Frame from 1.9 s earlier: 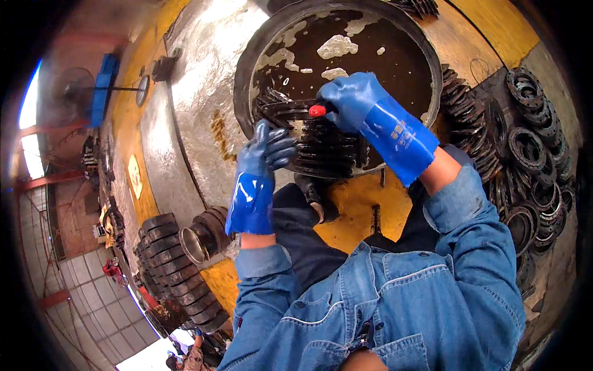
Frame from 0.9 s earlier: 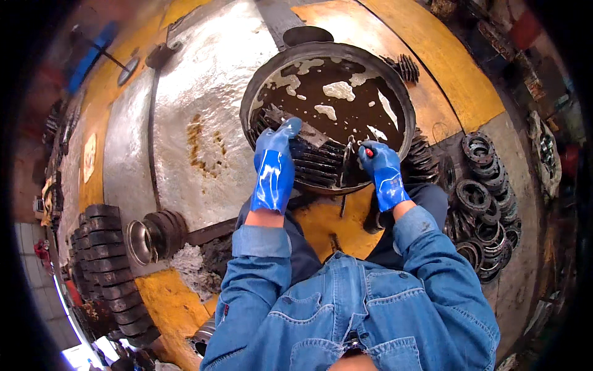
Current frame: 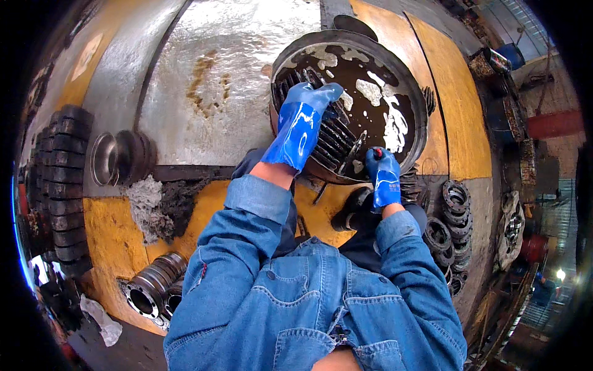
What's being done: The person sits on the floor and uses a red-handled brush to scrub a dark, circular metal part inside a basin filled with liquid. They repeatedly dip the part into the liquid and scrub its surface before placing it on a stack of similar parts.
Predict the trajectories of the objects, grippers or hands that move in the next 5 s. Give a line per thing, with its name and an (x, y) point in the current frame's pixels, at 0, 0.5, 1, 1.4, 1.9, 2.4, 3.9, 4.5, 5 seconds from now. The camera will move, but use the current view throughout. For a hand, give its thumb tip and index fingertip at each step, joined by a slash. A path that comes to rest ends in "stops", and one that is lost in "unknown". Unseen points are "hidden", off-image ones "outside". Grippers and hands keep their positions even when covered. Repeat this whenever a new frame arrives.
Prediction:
red-tipped black-handled brush: (377, 154) (378, 154) (379, 152) (381, 153) (380, 153) (384, 151) hidden (398, 138) (395, 119)
left hand: (342, 87)/(323, 92) (341, 90)/(330, 96) (341, 91)/(329, 96) (346, 91)/(330, 95) (343, 92)/(331, 96) (343, 87)/(337, 88) (93, 147)/(100, 135) (345, 125)/(331, 116) (340, 142)/(338, 125)
right hand: (371, 150)/(375, 151) (371, 149)/(375, 151) (371, 150)/(375, 151) (373, 150)/(376, 151) (372, 150)/(375, 151) (375, 148)/(378, 149) (374, 151)/(375, 155) (390, 134)/(387, 139) (394, 118)/(389, 121)

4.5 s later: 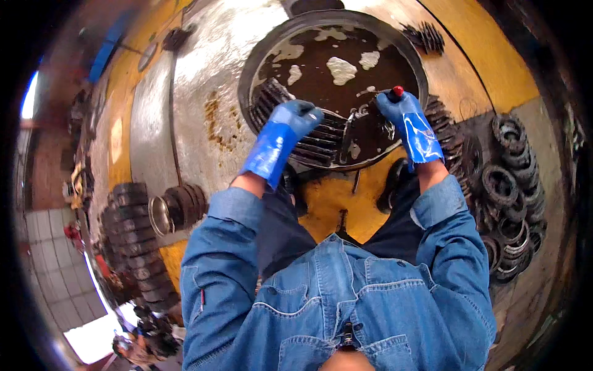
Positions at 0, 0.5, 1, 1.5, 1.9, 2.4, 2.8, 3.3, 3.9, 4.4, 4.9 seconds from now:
red-tipped black-handled brush: (394, 96) (376, 78) (383, 72) (385, 66) (385, 65) (368, 81) (362, 88) (367, 93) (320, 84) (335, 79) (359, 90)
dark square metal plate with circular ring: hidden hidden hidden (352, 142) (334, 100) (307, 112) (308, 117) (294, 115) (294, 119) (297, 115) (298, 116)
left hand: (321, 113)/(310, 109) (342, 126)/(333, 110) (367, 133)/(359, 125) (360, 134)/(353, 126) (323, 107)/(315, 97) (297, 106)/(307, 98) (297, 105)/(311, 98) (270, 103)/(276, 96) (262, 96)/(272, 109) (267, 96)/(273, 110) (268, 89)/(280, 107)
right hand: (380, 96)/(384, 102) (371, 78)/(373, 83) (379, 73)/(379, 77) (381, 66)/(381, 70) (377, 67)/(375, 70) (360, 78)/(355, 91) (353, 84)/(346, 95) (359, 94)/(363, 98) (313, 85)/(315, 89) (326, 78)/(327, 89) (350, 87)/(350, 94)

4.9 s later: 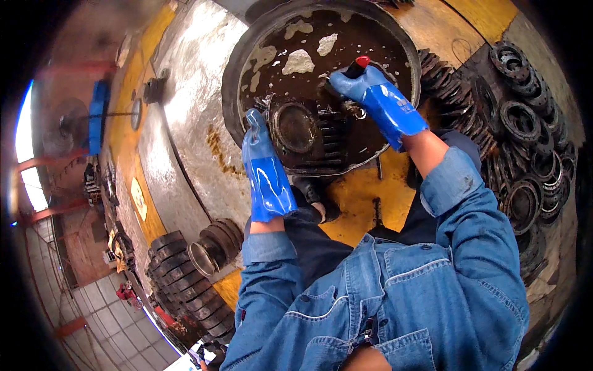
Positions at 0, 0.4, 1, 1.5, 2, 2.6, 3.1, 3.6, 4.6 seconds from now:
red-tipped black-handled brush: (347, 77) (308, 122) (342, 145) (356, 80) (320, 105) (338, 162) (366, 79) (347, 97) (360, 97)
left hand: (253, 114)/(274, 125) (251, 113)/(275, 120) (244, 112)/(272, 113) (248, 113)/(272, 119) (247, 112)/(271, 122) (245, 111)/(270, 108) (247, 111)/(267, 110) (250, 110)/(269, 120) (250, 109)/(267, 119)
right hand: (336, 78)/(340, 84) (297, 132)/(291, 126) (350, 137)/(343, 133) (351, 88)/(356, 84) (291, 114)/(294, 119) (340, 156)/(328, 151) (355, 86)/(363, 86) (333, 100)/(338, 108) (351, 99)/(354, 112)

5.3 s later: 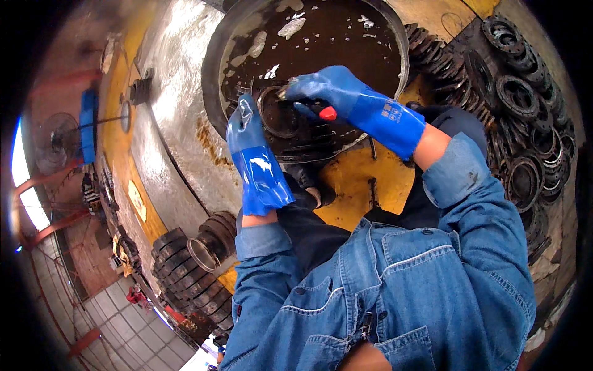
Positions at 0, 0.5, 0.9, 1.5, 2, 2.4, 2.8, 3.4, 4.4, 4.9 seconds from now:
red-tipped black-handled brush: (310, 104) (321, 83) (348, 54) (301, 77) (336, 63) (314, 66) (310, 68) (323, 68) (314, 51) (299, 110)
dark square metal plate with circular ring: (280, 111) (282, 113) (280, 111) (271, 104) (268, 102) (272, 100) (270, 101) (267, 104) (280, 99) (263, 107)
left hand: (242, 95)/(253, 103) (267, 82)/(254, 104) (255, 85)/(249, 103) (240, 83)/(241, 95) (235, 81)/(237, 98) (235, 80)/(240, 99) (234, 80)/(241, 101) (231, 85)/(234, 104) (238, 82)/(247, 101) (228, 91)/(241, 110)
right hand: (300, 103)/(286, 96) (318, 89)/(321, 90) (332, 60)/(339, 64) (286, 79)/(278, 87) (333, 66)/(335, 59) (305, 64)/(297, 69) (292, 80)/(287, 77) (312, 69)/(316, 67) (296, 53)/(300, 60) (292, 110)/(276, 101)

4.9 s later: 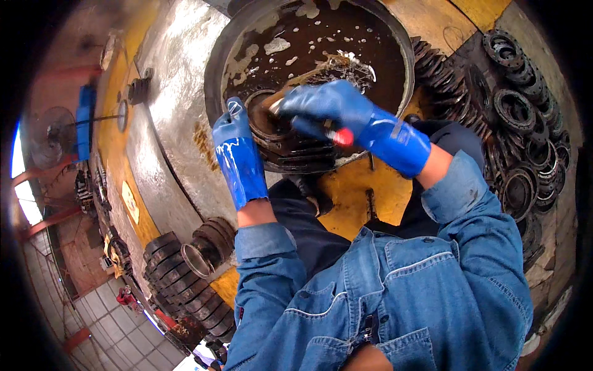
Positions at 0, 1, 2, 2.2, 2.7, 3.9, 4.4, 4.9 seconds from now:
red-tipped black-handled brush: (308, 121) (302, 99) (318, 79) (309, 96) (325, 87) (337, 73) (320, 56) (325, 83)
dark square metal plate with circular ring: (269, 115) (274, 111) (274, 112) (271, 111) (270, 110) (276, 108) (281, 111) (263, 108)
left hand: (234, 97)/(245, 117) (242, 92)/(243, 112) (243, 92)/(244, 109) (242, 93)/(243, 110) (241, 94)/(243, 109) (242, 95)/(242, 110) (248, 91)/(246, 103) (236, 93)/(237, 106)
right hand: (301, 121)/(285, 110) (292, 102)/(289, 91) (308, 85)/(305, 83) (303, 99)/(299, 98) (303, 96)/(307, 91) (320, 80)/(322, 80) (319, 50)/(305, 57) (321, 87)/(312, 88)

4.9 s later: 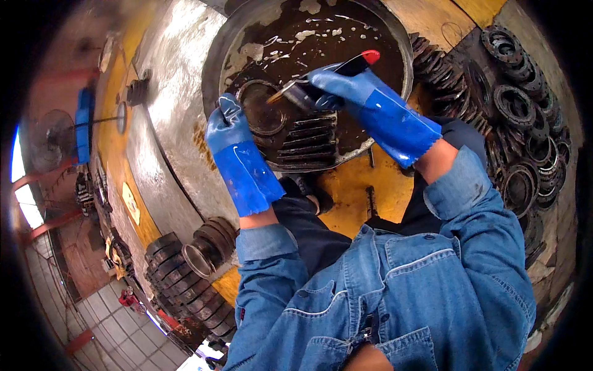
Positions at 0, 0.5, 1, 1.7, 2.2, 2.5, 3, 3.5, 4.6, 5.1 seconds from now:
red-tipped black-handled brush: (322, 81) (335, 60) (326, 96) (273, 163) (354, 52) (296, 57) (300, 64) (338, 47) (342, 69) (322, 59)
dark square metal plate with circular ring: (260, 108) (272, 113) (293, 104) (285, 122) (278, 117) (288, 107) (287, 111) (286, 107) (270, 103) (264, 102)
left hand: (233, 92)/(234, 106) (248, 94)/(242, 97) (284, 107)/(279, 93) (255, 112)/(261, 124) (254, 112)/(256, 104) (267, 106)/(266, 98) (266, 113)/(261, 102) (262, 104)/(263, 101) (229, 103)/(249, 91) (227, 101)/(244, 94)
right hand: (318, 85)/(309, 86) (321, 63)/(321, 54) (319, 101)/(310, 93) (288, 148)/(288, 137) (336, 52)/(341, 56) (286, 60)/(280, 63) (292, 56)/(293, 66) (322, 46)/(320, 60) (332, 73)/(338, 78) (310, 67)/(310, 74)

